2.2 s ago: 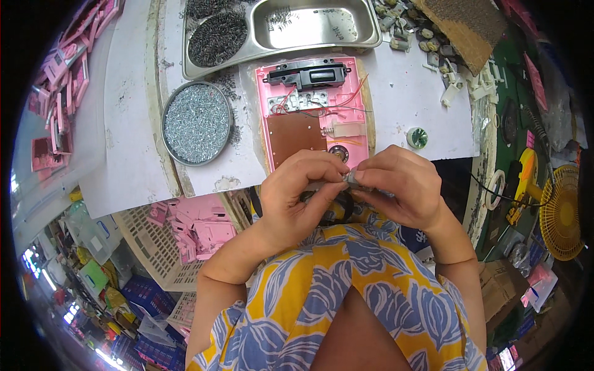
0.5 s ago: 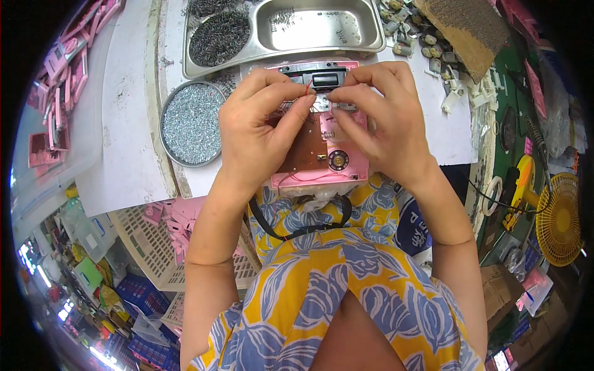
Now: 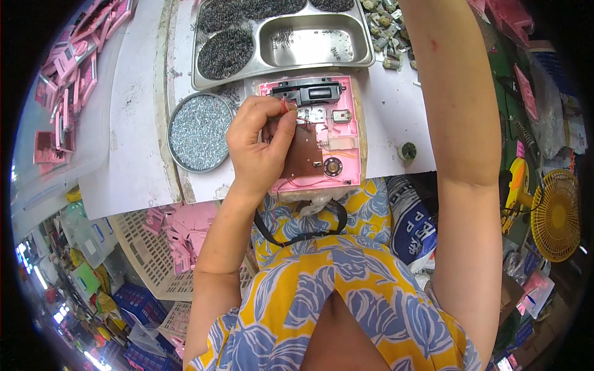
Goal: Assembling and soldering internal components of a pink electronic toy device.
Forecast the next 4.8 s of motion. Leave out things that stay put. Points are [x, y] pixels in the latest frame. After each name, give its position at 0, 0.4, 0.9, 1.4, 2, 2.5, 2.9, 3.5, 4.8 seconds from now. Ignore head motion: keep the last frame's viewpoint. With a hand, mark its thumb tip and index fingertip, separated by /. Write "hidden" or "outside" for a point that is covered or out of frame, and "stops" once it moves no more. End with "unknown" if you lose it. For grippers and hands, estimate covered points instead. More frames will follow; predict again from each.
gray electric screwdriver: hidden hidden [424, 88] [487, 120] [556, 84] [535, 63] [432, 3] hidden hidden
left hand: [292, 114]/[287, 111] [294, 112]/[288, 111] [291, 112]/[288, 110] [347, 139]/[348, 122] [427, 40]/[426, 35] outside [286, 114]/[280, 106] [293, 128]/[288, 121] [285, 127]/[270, 103]

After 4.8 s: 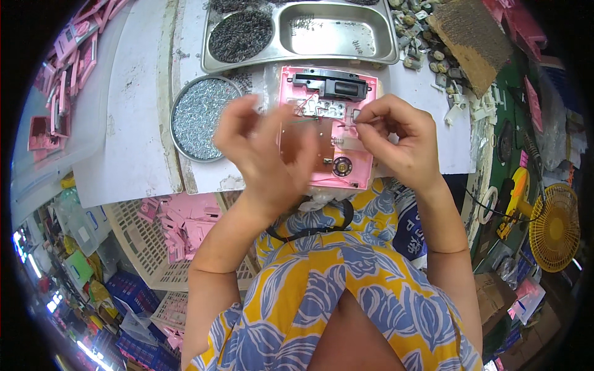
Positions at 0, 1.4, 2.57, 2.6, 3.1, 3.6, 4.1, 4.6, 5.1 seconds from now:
black-handled soldering iron: hidden hidden [438, 166] [434, 167] [422, 165] [418, 166] [437, 167] [435, 163] [434, 162]
left hand: [302, 118]/[290, 91] [349, 119]/[346, 115] [351, 123]/[351, 114] [351, 122]/[350, 114] [349, 125]/[348, 117] [349, 125]/[350, 116] stops
right hand: [360, 129]/[361, 122] [540, 237]/[542, 228] [446, 175]/[446, 147] [437, 178]/[437, 151] [424, 173]/[421, 154] [416, 175]/[418, 156] [436, 178]/[438, 156] [435, 172]/[436, 152] [433, 172]/[434, 151]

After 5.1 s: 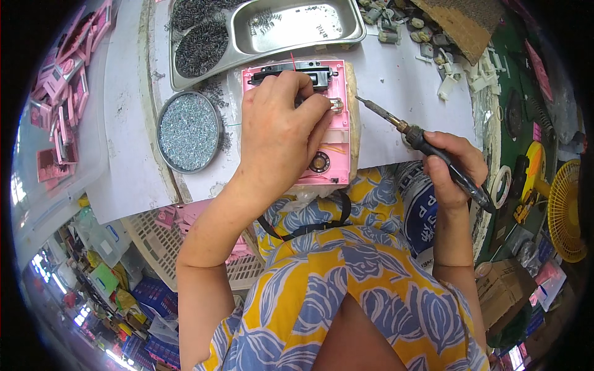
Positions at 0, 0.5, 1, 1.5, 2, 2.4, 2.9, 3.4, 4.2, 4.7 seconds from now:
black-handled soldering iron: [427, 147] [423, 147] [414, 142] [415, 151] [421, 149] [422, 147] [415, 144] [408, 142] [430, 141] [404, 99]
left hand: [326, 116]/[321, 104] [327, 115]/[325, 103] [329, 115]/[323, 107] [329, 115]/[323, 105] [329, 115]/[323, 105] [328, 113]/[322, 103] [329, 114]/[321, 110] [330, 116]/[325, 109] [270, 129]/[261, 113] [312, 105]/[304, 104]
right hand: [426, 159]/[426, 134] [424, 160]/[424, 134] [412, 152]/[412, 127] [416, 163]/[416, 139] [422, 159]/[422, 136] [422, 159]/[422, 134] [415, 154]/[414, 130] [407, 152]/[408, 129] [434, 151]/[433, 130] [398, 124]/[397, 83]

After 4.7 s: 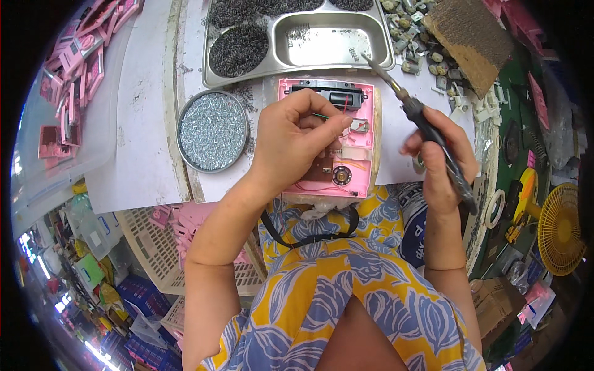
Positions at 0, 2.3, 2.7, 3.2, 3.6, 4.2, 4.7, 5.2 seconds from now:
black-handled soldering iron: [425, 127] [418, 152] [400, 155] [397, 154] [405, 155] [400, 147] stops
left hand: [343, 122]/[335, 120] [319, 120]/[314, 114] [323, 116]/[317, 110] stops
right hand: [417, 148]/[420, 113] [410, 160]/[417, 139] [393, 162]/[399, 142] [390, 159]/[390, 144] [400, 161]/[403, 144] [391, 151]/[390, 135] stops

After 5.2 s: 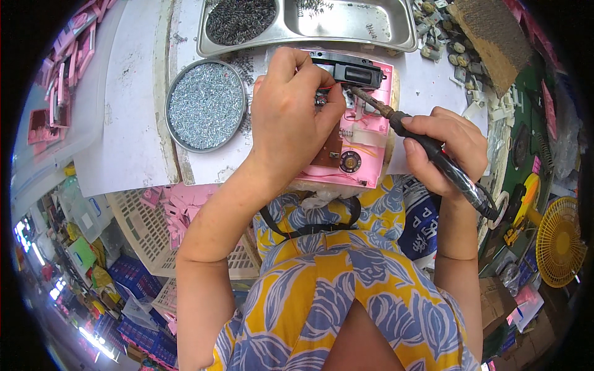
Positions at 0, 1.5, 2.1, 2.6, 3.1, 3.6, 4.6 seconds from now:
black-handled soldering iron: [418, 136] [461, 151] [472, 160] [467, 161] [449, 174] [440, 172] [438, 168]
left hand: [334, 91]/[325, 86] [330, 89]/[323, 80] [364, 113]/[380, 96] [329, 118]/[344, 109] [360, 118]/[361, 113] [363, 115]/[364, 112] [366, 114]/[363, 112]
right hand: [406, 138]/[408, 121] [457, 159]/[468, 134] [468, 169]/[478, 149] [460, 168]/[472, 149] [442, 180]/[451, 162] [431, 176]/[441, 160] [431, 173]/[439, 156]

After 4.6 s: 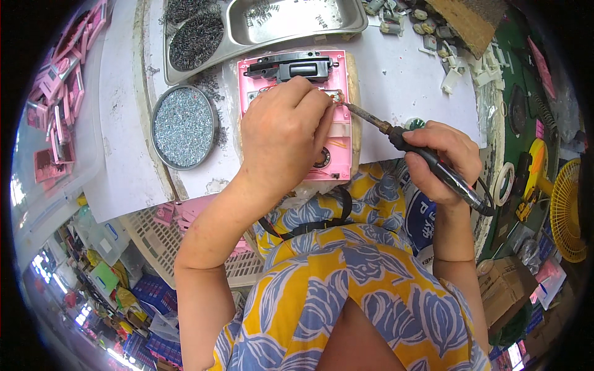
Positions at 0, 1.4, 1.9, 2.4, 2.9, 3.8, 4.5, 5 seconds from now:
small silver motor: [332, 96] [332, 96] [332, 96] [332, 96] [332, 96] [328, 82] stops
black-handled soldering iron: [412, 147] [432, 145] [432, 144] [437, 135] [442, 132] [440, 108] [413, 114] [421, 166]
left hand: [328, 106]/[323, 105] [328, 109]/[325, 106] [321, 120]/[319, 104] [286, 92]/[275, 86] [281, 94]/[273, 80] [324, 126]/[322, 123] [330, 134]/[331, 123] [327, 138]/[331, 126]
right hand: [405, 154]/[410, 133] [425, 153]/[431, 132] [426, 152]/[433, 132] [433, 144]/[440, 120] [440, 142]/[446, 119] [435, 133]/[446, 99] [394, 141]/[407, 105] [416, 172]/[417, 155]

